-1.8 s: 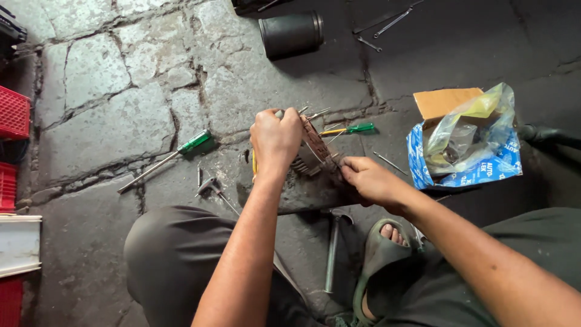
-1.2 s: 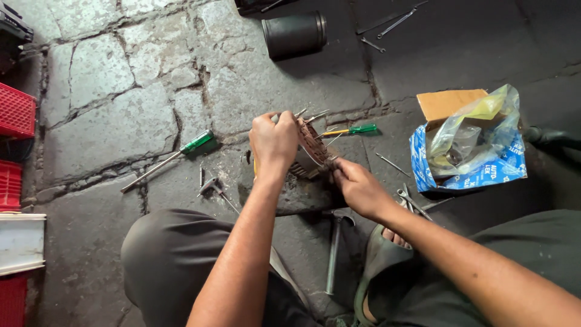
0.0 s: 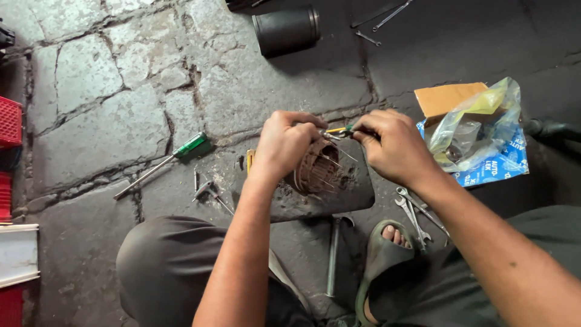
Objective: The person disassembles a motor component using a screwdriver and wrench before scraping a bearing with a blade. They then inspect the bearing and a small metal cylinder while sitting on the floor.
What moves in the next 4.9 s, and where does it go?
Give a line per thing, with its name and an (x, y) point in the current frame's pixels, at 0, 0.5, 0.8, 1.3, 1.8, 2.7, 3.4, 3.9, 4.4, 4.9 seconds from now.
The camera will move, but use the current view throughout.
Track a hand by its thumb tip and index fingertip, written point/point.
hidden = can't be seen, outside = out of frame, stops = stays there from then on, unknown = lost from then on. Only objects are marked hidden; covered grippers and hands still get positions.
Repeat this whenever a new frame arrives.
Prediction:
metal alternator housing with copper windings: (313, 164) (321, 175) (321, 176) (320, 174) (315, 163) (307, 153) (304, 153) (310, 156) (317, 158) (297, 150)
small steel combination wrench: (352, 133) (368, 117) (362, 116) (346, 137) (376, 109) (333, 170) (331, 170) (334, 169) (335, 185) (365, 150)
left hand: (311, 132)/(322, 126) (329, 135)/(329, 127) (331, 136)/(330, 126) (321, 134)/(330, 129) (305, 128)/(307, 121) (287, 115)/(283, 114) (283, 115)/(286, 125) (283, 125)/(292, 131) (298, 118)/(293, 110) (270, 115)/(281, 119)
right hand: (358, 135)/(357, 129) (363, 139)/(352, 131) (366, 132)/(354, 134) (347, 139)/(341, 140) (373, 114)/(368, 121) (333, 176)/(333, 187) (330, 175)/(328, 187) (337, 176)/(329, 173) (333, 185)/(331, 194) (362, 154)/(359, 163)

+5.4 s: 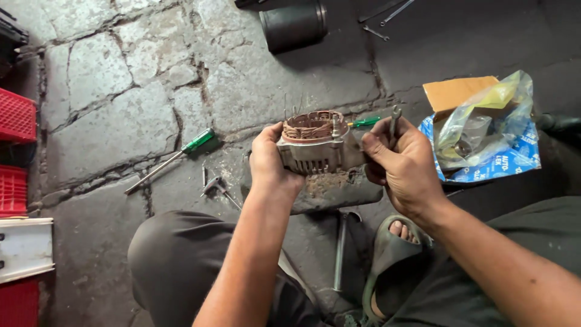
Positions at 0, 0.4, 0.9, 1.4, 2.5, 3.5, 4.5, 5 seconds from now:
metal alternator housing with copper windings: (313, 145) (317, 145) (317, 145) (317, 146) (316, 148) (329, 158) (337, 161) (335, 168)
small steel combination wrench: (393, 128) (395, 129) (395, 131) (394, 131) (392, 131) (364, 112) (384, 112) (387, 105)
left hand: (279, 124)/(297, 116) (282, 125)/(300, 117) (279, 124)/(300, 118) (280, 124)/(303, 118) (279, 125)/(301, 116) (331, 144)/(307, 94) (339, 141)/(338, 123) (337, 147)/(342, 128)
right hand: (368, 134)/(377, 138) (369, 135)/(379, 139) (370, 138)/(377, 140) (368, 140)/(376, 142) (373, 152)/(376, 143) (375, 122)/(360, 114) (362, 135)/(351, 127) (352, 139)/(354, 123)

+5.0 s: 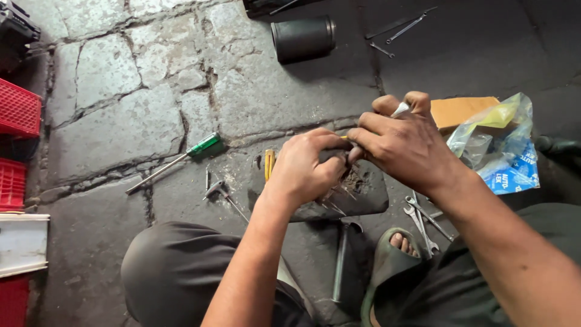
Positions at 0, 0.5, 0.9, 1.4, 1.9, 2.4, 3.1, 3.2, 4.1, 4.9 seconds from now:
metal alternator housing with copper windings: (336, 180) (329, 182) (327, 183) (326, 181) (310, 156) (306, 157) (305, 158) (304, 158) (310, 155) (329, 180)
small steel combination wrench: (389, 120) (393, 120) (397, 124) (385, 124) (358, 148) (338, 165) (336, 165) (335, 164) (339, 166) (376, 135)
left hand: (338, 160)/(343, 141) (332, 152)/(341, 138) (336, 155)/(343, 140) (327, 152)/(338, 138) (296, 130)/(300, 118) (278, 126)/(281, 118) (278, 126)/(282, 121) (276, 126)/(282, 122) (283, 126)/(286, 116) (332, 156)/(342, 140)
right hand: (353, 152)/(356, 137) (344, 150)/(363, 140) (343, 154)/(360, 143) (338, 149)/(355, 140) (377, 131)/(373, 139) (341, 167)/(342, 181) (338, 170)/(339, 170) (339, 171)/(339, 170) (346, 169)/(352, 177) (367, 149)/(359, 142)

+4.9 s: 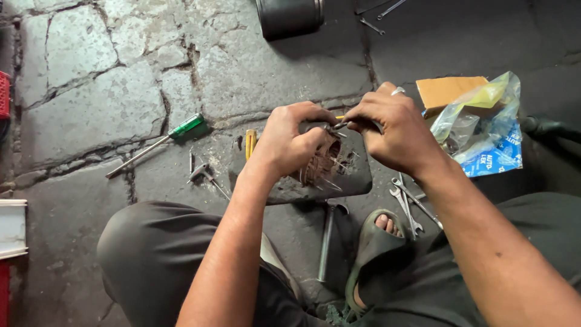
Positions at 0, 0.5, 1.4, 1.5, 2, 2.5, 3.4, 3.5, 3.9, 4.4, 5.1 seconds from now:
metal alternator housing with copper windings: (316, 159) (320, 165) (299, 137) (293, 137) (291, 136) (291, 137) (295, 141) (289, 139) (316, 158) (321, 161) (321, 154)
small steel combination wrench: (365, 112) (371, 108) (344, 157) (343, 160) (326, 149) (326, 147) (339, 161) (340, 163) (369, 113) (372, 110) (355, 119)
left hand: (319, 133)/(330, 117) (327, 136)/(337, 119) (276, 100)/(285, 95) (268, 98)/(277, 106) (265, 98)/(272, 108) (267, 101)/(276, 105) (271, 106)/(278, 99) (270, 106)/(280, 98) (320, 128)/(330, 117) (325, 130)/(338, 120) (322, 121)/(334, 110)
right hand: (356, 127)/(347, 119) (356, 119)/(350, 115) (352, 141)/(356, 151) (343, 152)/(346, 165) (330, 152)/(333, 155) (327, 151)/(328, 154) (333, 168)/(339, 174) (342, 161)/(349, 163) (356, 125)/(358, 124) (355, 131)/(355, 125) (348, 124)/(350, 118)

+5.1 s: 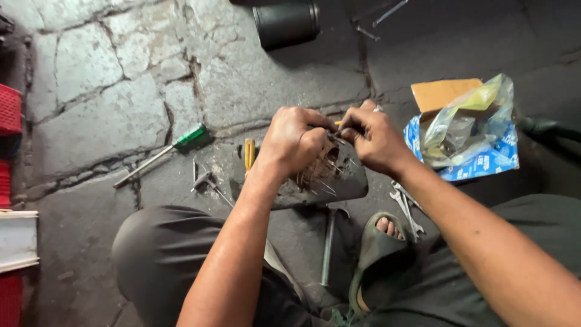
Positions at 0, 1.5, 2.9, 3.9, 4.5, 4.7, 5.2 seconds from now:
metal alternator housing with copper windings: (318, 163) (294, 150) (311, 168) (316, 170) (316, 171) (317, 167) (306, 159)
small steel combination wrench: (350, 129) (322, 159) (358, 129) (370, 113) (366, 114) (361, 118) (371, 105)
left hand: (317, 133)/(328, 122) (267, 115)/(270, 117) (317, 139)/(328, 128) (322, 143)/(331, 132) (323, 143)/(330, 129) (323, 136)/(331, 125) (304, 129)/(313, 122)
right hand: (343, 135)/(344, 129) (325, 167)/(321, 167) (348, 146)/(345, 142) (361, 133)/(343, 134) (350, 139)/(341, 135) (347, 133)/(342, 131) (372, 113)/(370, 113)

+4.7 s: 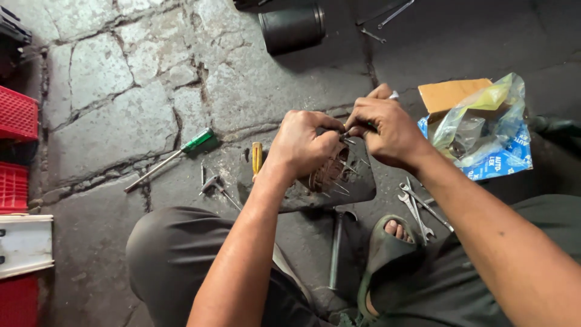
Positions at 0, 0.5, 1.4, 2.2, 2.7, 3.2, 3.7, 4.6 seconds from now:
metal alternator housing with copper windings: (325, 166) (315, 157) (303, 147) (303, 155) (319, 148) (321, 150) (306, 151) (296, 147)
small steel combination wrench: (369, 116) (379, 103) (331, 161) (337, 151) (352, 136) (354, 137) (339, 141) (325, 153)
left hand: (331, 135)/(339, 123) (312, 128)/(320, 120) (277, 113)/(284, 126) (272, 129)/(285, 129) (283, 118)/(299, 130) (280, 116)/(306, 137) (263, 114)/(289, 125) (276, 117)/(270, 111)
right hand: (356, 131)/(350, 129) (381, 111)/(378, 110) (332, 171)/(327, 164) (340, 155)/(340, 152) (354, 139)/(354, 138) (357, 141)/(358, 142) (331, 171)/(348, 148) (307, 171)/(317, 159)

